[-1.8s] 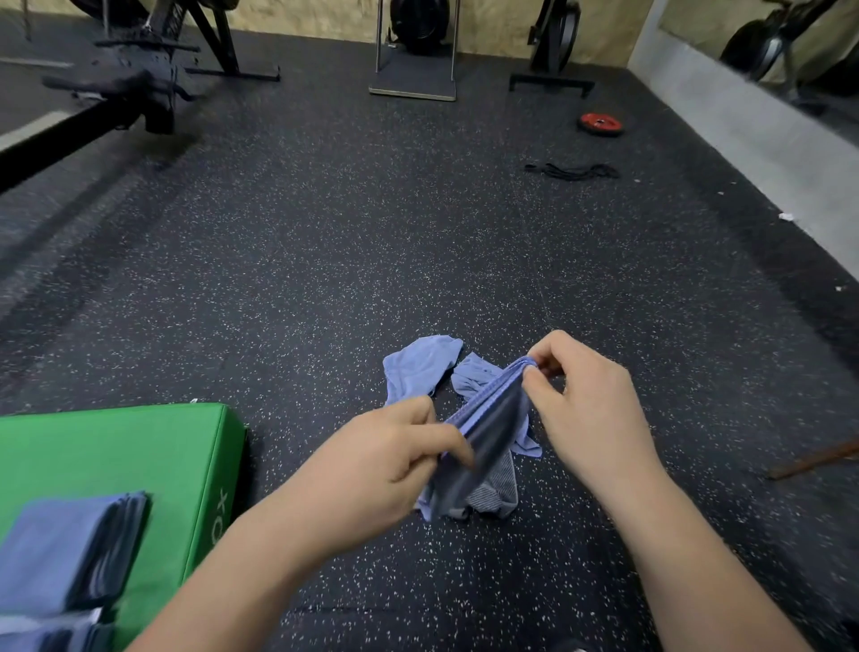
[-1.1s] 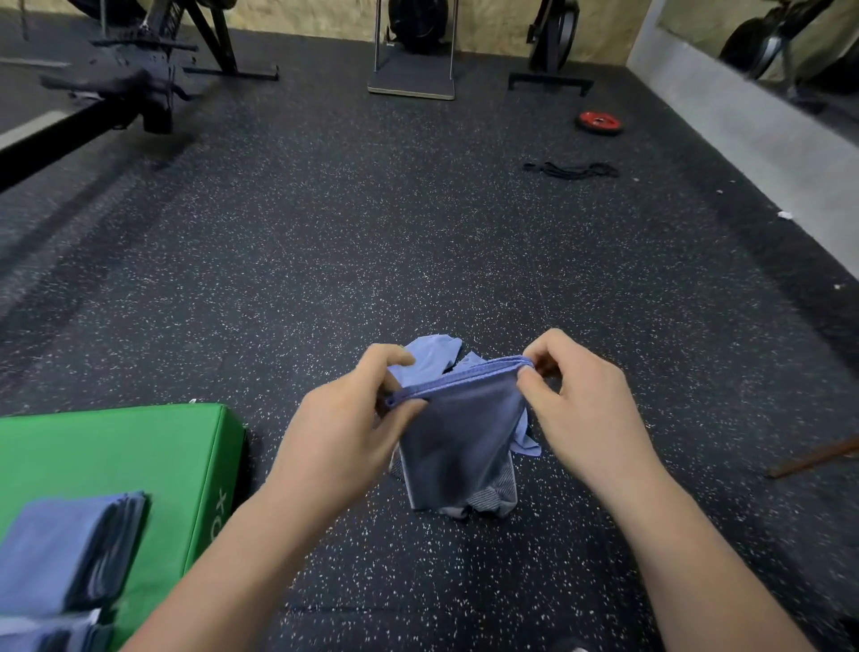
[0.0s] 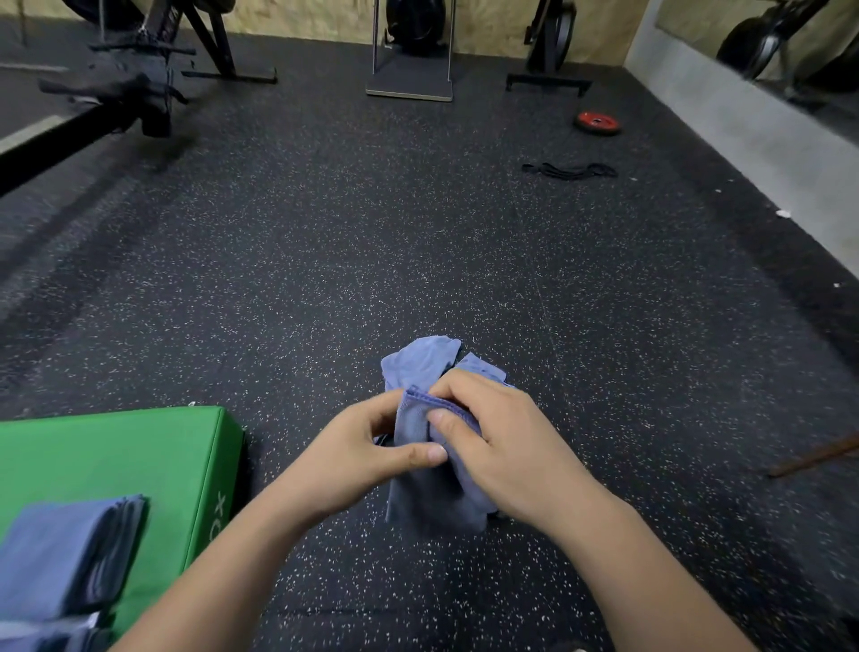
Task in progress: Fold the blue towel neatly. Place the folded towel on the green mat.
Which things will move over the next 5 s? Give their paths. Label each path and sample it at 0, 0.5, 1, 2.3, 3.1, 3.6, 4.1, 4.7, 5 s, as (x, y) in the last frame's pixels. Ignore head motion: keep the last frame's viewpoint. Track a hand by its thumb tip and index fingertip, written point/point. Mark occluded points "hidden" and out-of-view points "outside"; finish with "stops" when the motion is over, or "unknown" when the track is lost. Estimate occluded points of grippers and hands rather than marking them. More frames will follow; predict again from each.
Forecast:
blue microfiber towel: (432, 473) (481, 414) (476, 379) (421, 460) (408, 435) (414, 456) (393, 399) (234, 423) outside
left hand: (445, 453)/(443, 413) (412, 470)/(409, 451) (341, 370)/(350, 366) (396, 381)/(403, 402) (410, 405)/(410, 364) (403, 408)/(418, 379) (344, 360)/(344, 360) (152, 366)/(143, 387) outside
right hand: (438, 413)/(437, 422) (546, 341)/(539, 345) (611, 312)/(605, 323) (436, 402)/(443, 393) (437, 416)/(406, 373) (436, 434)/(440, 412) (439, 349)/(452, 362) (269, 355)/(303, 380) outside

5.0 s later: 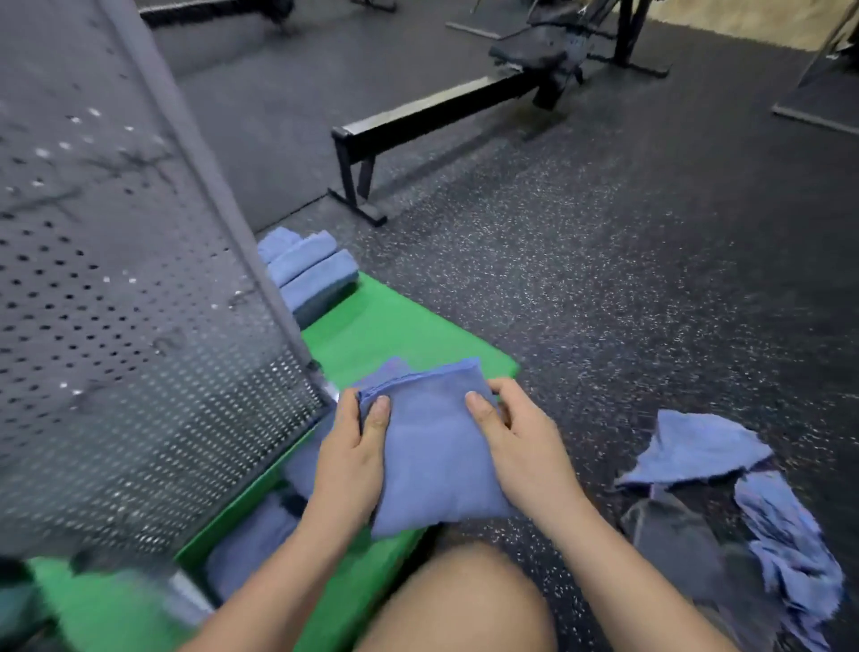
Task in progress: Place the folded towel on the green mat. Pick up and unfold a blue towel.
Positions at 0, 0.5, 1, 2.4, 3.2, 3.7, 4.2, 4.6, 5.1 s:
blue microfiber towel: (436, 450) (259, 542) (245, 550) hidden hidden hidden hidden hidden hidden
blue microfiber towel: (698, 446) (698, 446) (698, 446) (688, 446) (706, 446) (707, 463) (723, 511) (759, 590) (794, 588)
left hand: (381, 399)/(378, 416) (204, 547)/(207, 557) (214, 570)/(183, 550) (638, 498)/(644, 500) (684, 477)/(696, 481) (775, 460)/(820, 439) outside outside outside
right hand: (472, 399)/(477, 410) (274, 484)/(285, 486) (282, 492)/(287, 490) (736, 588)/(726, 581) (713, 534)/(720, 518) (784, 460)/(794, 442) outside outside outside

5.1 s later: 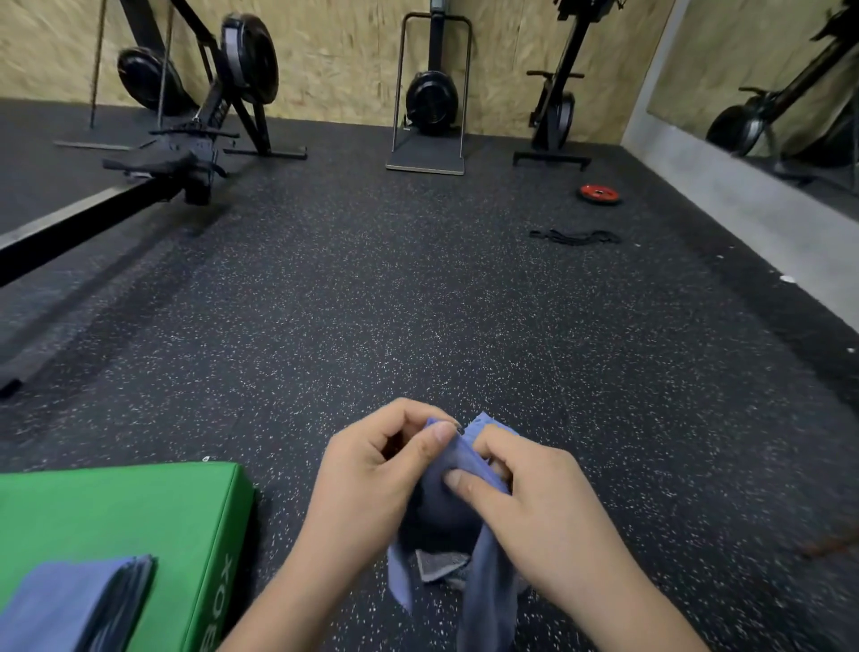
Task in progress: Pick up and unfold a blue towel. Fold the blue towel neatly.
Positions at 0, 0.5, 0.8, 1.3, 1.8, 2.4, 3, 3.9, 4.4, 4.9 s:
blue microfiber towel: (456, 514) (413, 510) (425, 508) (412, 526) (399, 544) (470, 482) (443, 498) (437, 540) (382, 534) (380, 505)
left hand: (446, 428)/(448, 429) (346, 399)/(355, 397) (292, 380)/(300, 380) (399, 440)/(406, 439) (415, 488)/(406, 482) (333, 447)/(334, 452) (372, 412)/(361, 449) (430, 446)/(428, 430) (403, 433)/(406, 423) (362, 411)/(369, 397)
right hand: (455, 474)/(488, 488) (461, 494)/(501, 511) (492, 477)/(519, 489) (430, 516)/(439, 460) (456, 424)/(454, 449) (557, 374)/(546, 390) (535, 395)/(536, 431) (448, 445)/(435, 448) (434, 470)/(408, 419) (432, 470)/(452, 490)

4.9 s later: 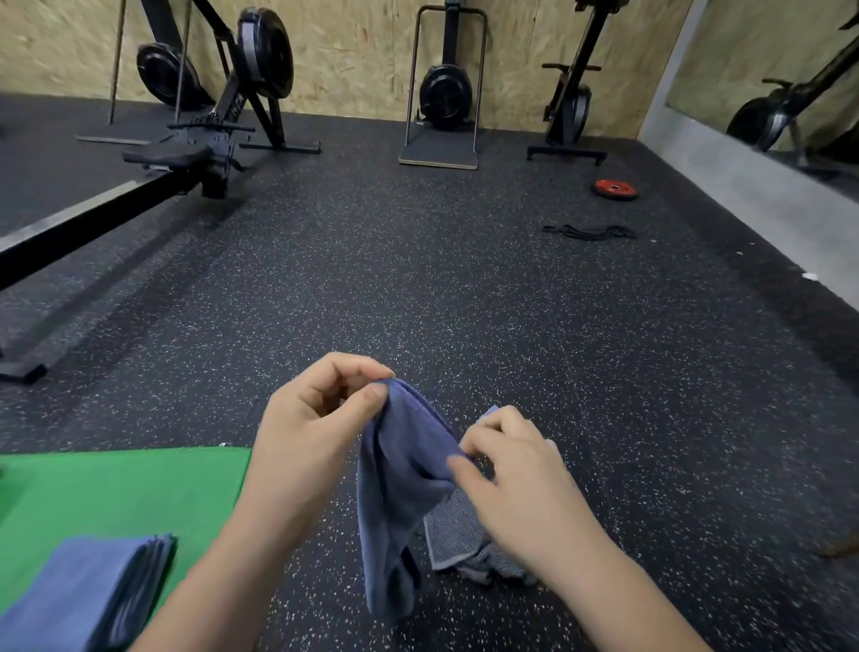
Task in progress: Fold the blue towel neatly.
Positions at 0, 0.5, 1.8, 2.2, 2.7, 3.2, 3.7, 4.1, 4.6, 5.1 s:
blue microfiber towel: (399, 484) (433, 461) (457, 520) (477, 519) (467, 523) (505, 463) (442, 505) (448, 518) (480, 481) (470, 428)
left hand: (381, 392)/(389, 377) (353, 388)/(360, 381) (443, 428)/(434, 420) (455, 440)/(446, 436) (471, 465)/(469, 476) (444, 459)/(444, 469) (446, 453)/(456, 461) (455, 467)/(439, 467) (459, 497)/(443, 498) (383, 429)/(386, 444)
right hand: (449, 452)/(469, 472) (498, 397)/(496, 384) (462, 412)/(465, 432) (468, 409)/(468, 426) (482, 397)/(486, 417) (591, 344)/(585, 366) (450, 460)/(449, 436) (470, 466)/(484, 475) (531, 400)/(543, 414) (567, 381)/(580, 394)

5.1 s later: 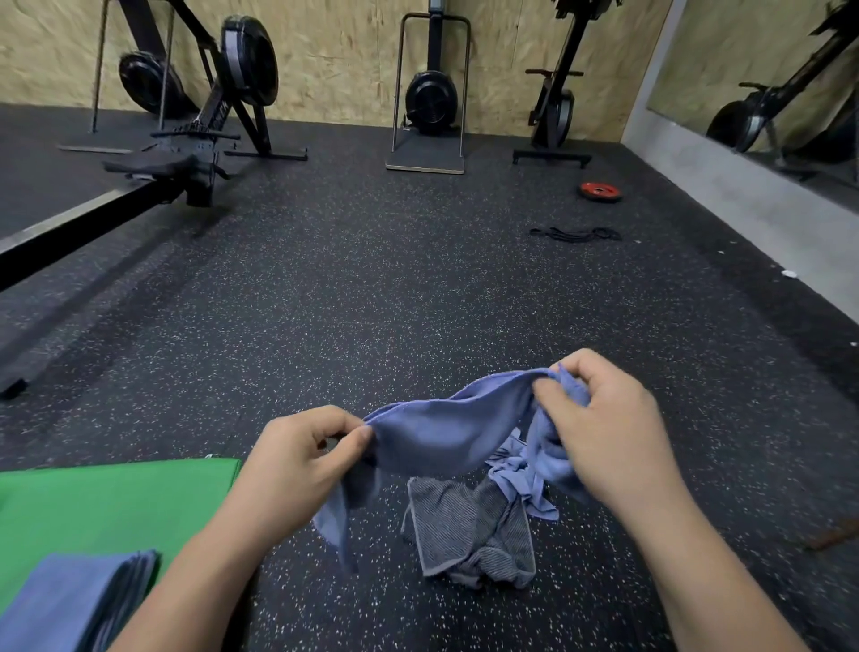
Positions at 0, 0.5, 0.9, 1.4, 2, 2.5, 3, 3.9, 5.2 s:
blue microfiber towel: (450, 433) (457, 552) (456, 536) (454, 456) (450, 448) (431, 514) (422, 522) (413, 511) (415, 530)
left hand: (363, 436)/(366, 451) (440, 491)/(433, 492) (433, 504)/(417, 501) (358, 445)/(352, 465) (344, 388)/(344, 391) (396, 435)/(391, 426) (401, 452)/(396, 398) (372, 431)/(393, 412) (416, 449)/(407, 428)
right hand: (543, 383)/(556, 396) (444, 498)/(427, 435) (448, 480)/(463, 480) (518, 417)/(530, 417) (531, 420)/(541, 420) (433, 464)/(448, 427) (412, 456)/(432, 461) (418, 449)/(433, 461) (440, 453)/(429, 440)

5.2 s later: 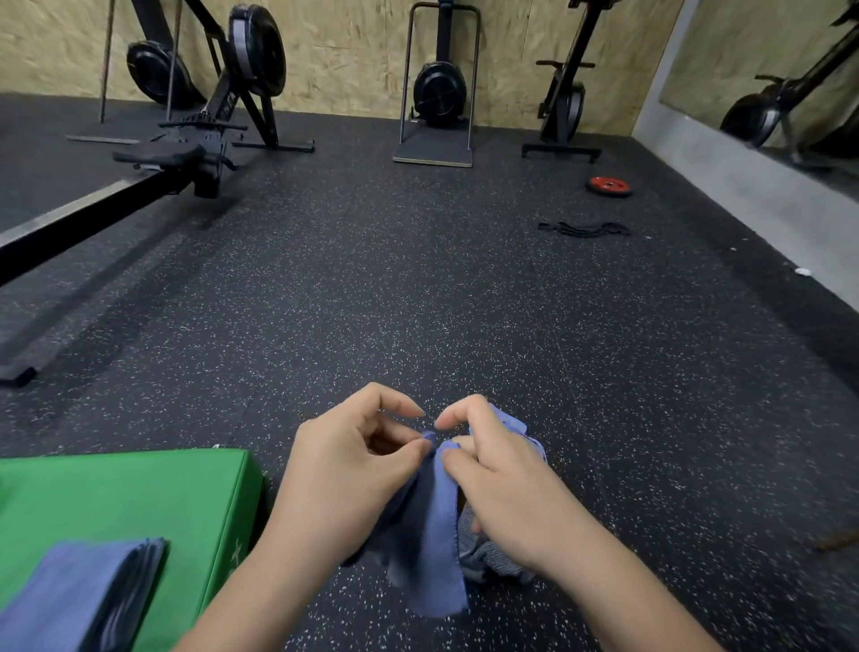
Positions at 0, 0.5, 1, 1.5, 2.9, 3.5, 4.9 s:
blue microfiber towel: (427, 524) (421, 515) (411, 489) (418, 513) (407, 516) (472, 475) (438, 488)
left hand: (428, 443)/(419, 421) (426, 439)/(423, 422) (436, 459)/(439, 418) (412, 443)/(425, 392) (433, 457)/(419, 433) (421, 524)/(406, 507) (371, 405)/(390, 428)
right hand: (452, 447)/(442, 434) (436, 435)/(455, 442) (456, 452)/(426, 450) (427, 461)/(429, 429) (416, 464)/(429, 464) (506, 394)/(507, 409) (484, 407)/(488, 418)

